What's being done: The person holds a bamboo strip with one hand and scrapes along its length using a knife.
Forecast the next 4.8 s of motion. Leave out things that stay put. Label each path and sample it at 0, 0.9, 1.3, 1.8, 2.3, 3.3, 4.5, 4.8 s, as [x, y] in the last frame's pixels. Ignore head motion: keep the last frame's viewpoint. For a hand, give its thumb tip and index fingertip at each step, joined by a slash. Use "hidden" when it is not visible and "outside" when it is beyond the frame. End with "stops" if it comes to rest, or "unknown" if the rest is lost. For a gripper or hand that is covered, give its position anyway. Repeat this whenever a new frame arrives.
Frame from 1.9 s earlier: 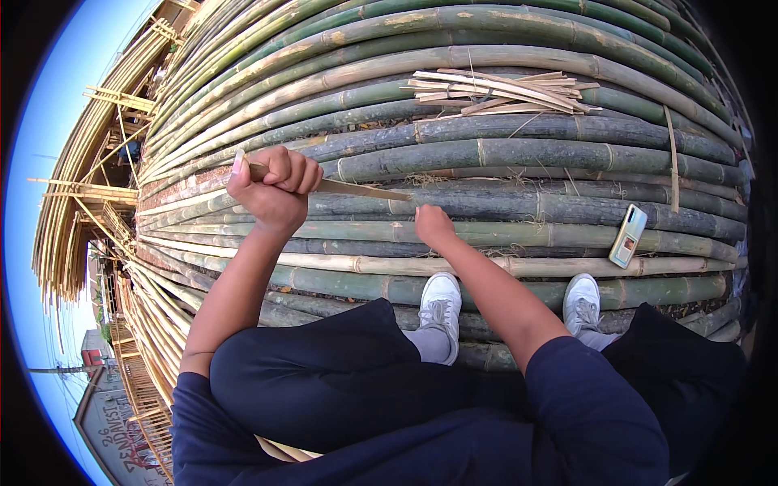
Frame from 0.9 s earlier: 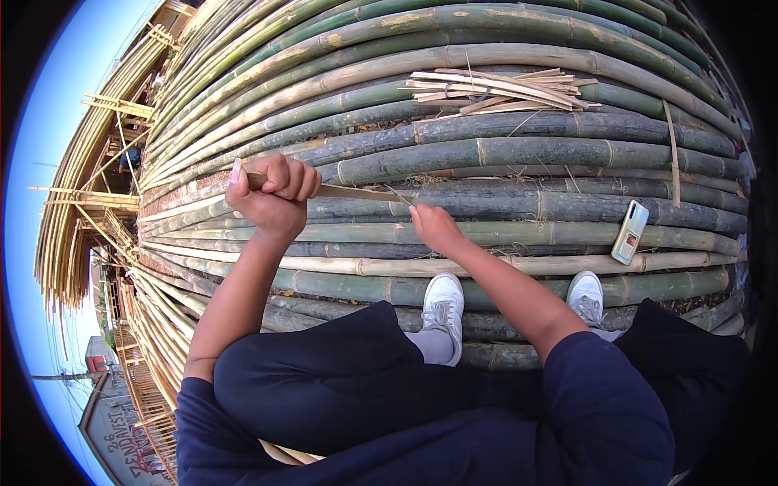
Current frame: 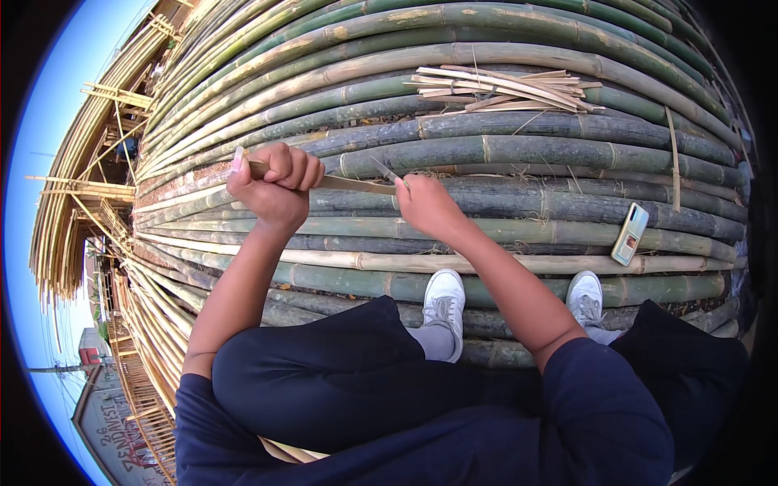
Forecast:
flat bamboo strip: [334, 182] [348, 181] [345, 182] [342, 182] [344, 182] [345, 184] [339, 185] [350, 180]
small green-handled knife: [391, 176] [397, 185] [399, 184] [394, 187] [407, 192] [401, 180] [400, 182] [412, 189]
left hand: [238, 159]/[270, 179] [249, 152]/[282, 179] [249, 148]/[281, 178] [247, 153]/[279, 180] [246, 153]/[281, 178] [245, 153]/[281, 181] [245, 157]/[277, 182] [253, 147]/[284, 174]
right hand: [402, 183]/[410, 197] [402, 194]/[412, 209] [405, 190]/[413, 205] [401, 194]/[410, 209] [406, 201]/[415, 212] [406, 187]/[418, 201] [406, 187]/[422, 201] [418, 190]/[424, 199]

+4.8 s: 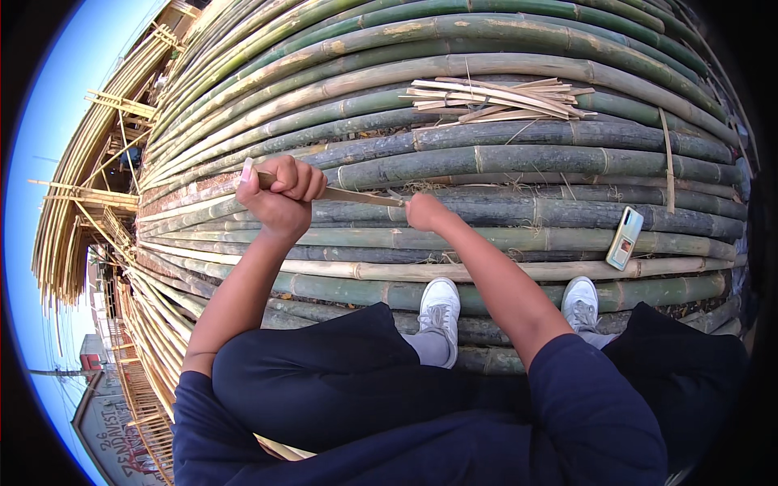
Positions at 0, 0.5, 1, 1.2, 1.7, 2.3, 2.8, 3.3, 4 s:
flat bamboo strip: [336, 194] [325, 199] [327, 197] [328, 196] [320, 200] [332, 196] stops
small green-handled knife: [402, 200] [394, 196] [399, 206] [407, 203] [403, 210] [416, 209] [411, 211] [411, 208] [423, 211]
right hand: [409, 202]/[415, 210] [401, 201]/[416, 212] [406, 218]/[414, 224] [419, 216]/[418, 215] [411, 224]/[415, 226] [417, 215]/[425, 222] [415, 218]/[418, 223] [418, 216]/[420, 221] [423, 215]/[430, 224]

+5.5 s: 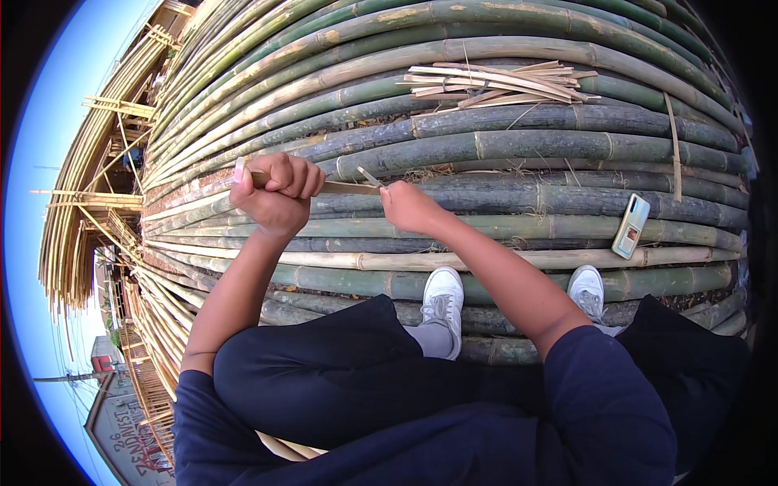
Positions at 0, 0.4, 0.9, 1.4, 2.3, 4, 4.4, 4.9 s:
flat bamboo strip: [333, 187] [325, 197] [324, 196] [322, 196] [324, 194] [333, 192] [320, 196] [329, 192]
small green-handled knife: [377, 183] [366, 188] [375, 190] [381, 187] [382, 187] [403, 193] [391, 196] [400, 195]
left hand: [238, 171]/[271, 188] [232, 187]/[266, 205] [229, 189]/[265, 205] [228, 190]/[264, 206] [227, 183]/[264, 201] [235, 178]/[267, 198] [226, 184]/[260, 201] [235, 179]/[267, 197]
right hand: [380, 187]/[396, 205] [373, 195]/[385, 217] [381, 200]/[392, 217] [387, 201]/[397, 216] [391, 196]/[403, 215] [399, 205]/[414, 221] [396, 208]/[403, 220] [401, 200]/[407, 211]

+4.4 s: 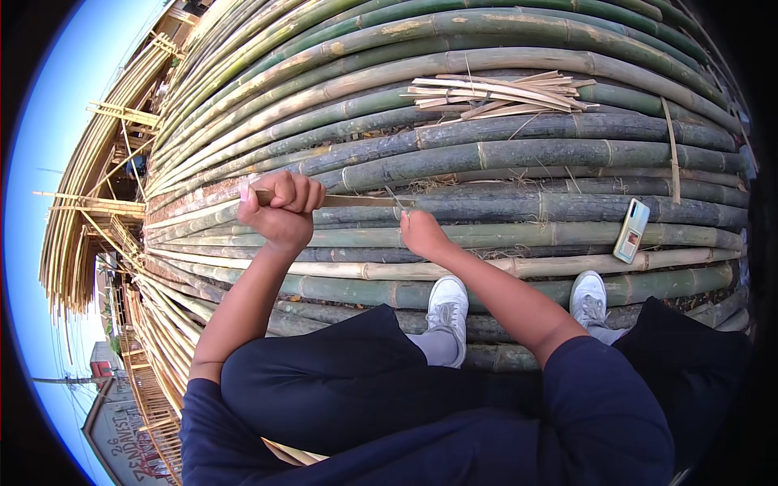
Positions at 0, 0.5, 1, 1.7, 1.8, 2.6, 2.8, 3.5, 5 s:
flat bamboo strip: [334, 200] [344, 197] [351, 198] [347, 195] [339, 199] [330, 198] [332, 197] [339, 196] [347, 200]
small green-handled knife: [400, 204] [409, 203] [420, 208] [434, 213] [426, 216] [384, 192] stops
right hand: [404, 216]/[412, 229] [410, 208]/[416, 219] [419, 211]/[424, 225] [428, 217]/[433, 228] [428, 219]/[434, 226] [395, 204]/[403, 210] [397, 206]/[404, 214] stops

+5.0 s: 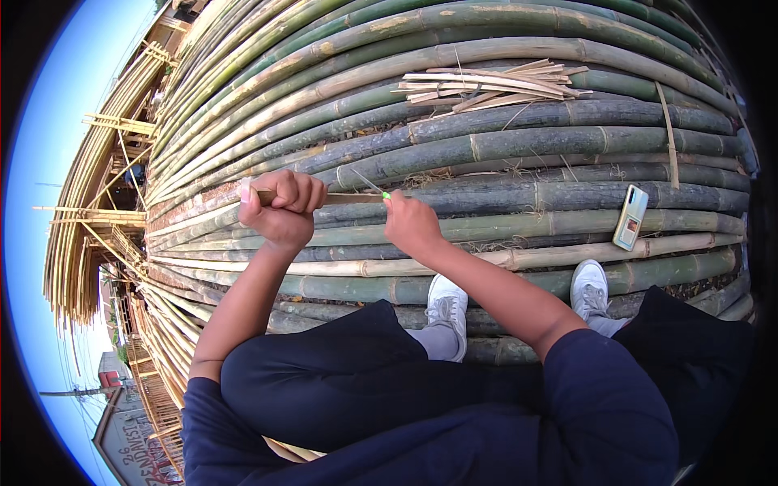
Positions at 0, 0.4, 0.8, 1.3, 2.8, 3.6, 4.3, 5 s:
small green-handled knife: [379, 191] [387, 198] [400, 196] [400, 195] [403, 200] [386, 195] [426, 202] [399, 195]
left hand: [243, 189]/[276, 207] [238, 190]/[276, 208] [241, 191]/[275, 208] [239, 188]/[278, 208] [248, 182]/[283, 200] [242, 186]/[275, 202] [250, 185]/[285, 203] [246, 166]/[281, 191]
right hand: [392, 207]/[400, 209] [400, 213]/[408, 216] [408, 212]/[417, 215] [408, 210]/[413, 213] [408, 213]/[415, 215] [396, 204]/[405, 213] [419, 206]/[428, 214] [409, 202]/[417, 209]

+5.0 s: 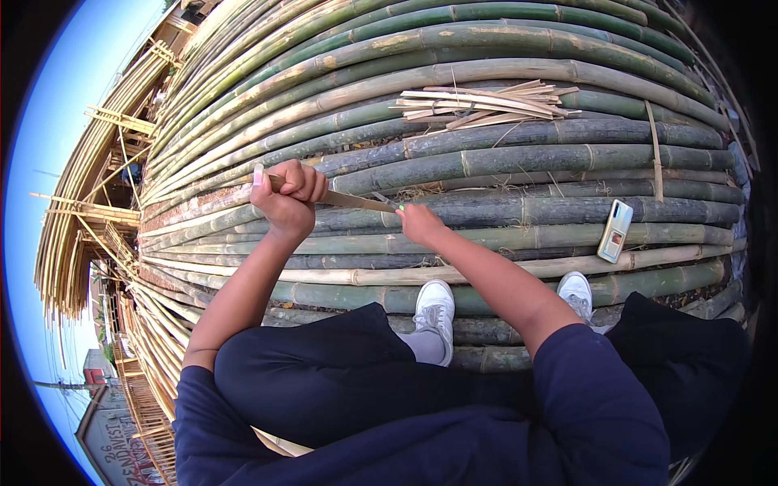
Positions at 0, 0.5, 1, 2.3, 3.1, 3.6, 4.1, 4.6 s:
small green-handled knife: [393, 207] [414, 208] [408, 200] [388, 211] [390, 215] [400, 207] stops
left hand: [256, 168]/[285, 193] [255, 179]/[283, 199] [252, 191]/[281, 209] [247, 185]/[281, 204] [251, 188]/[281, 207] [259, 184]/[288, 205] [258, 188]/[284, 206] [252, 191]/[283, 213]

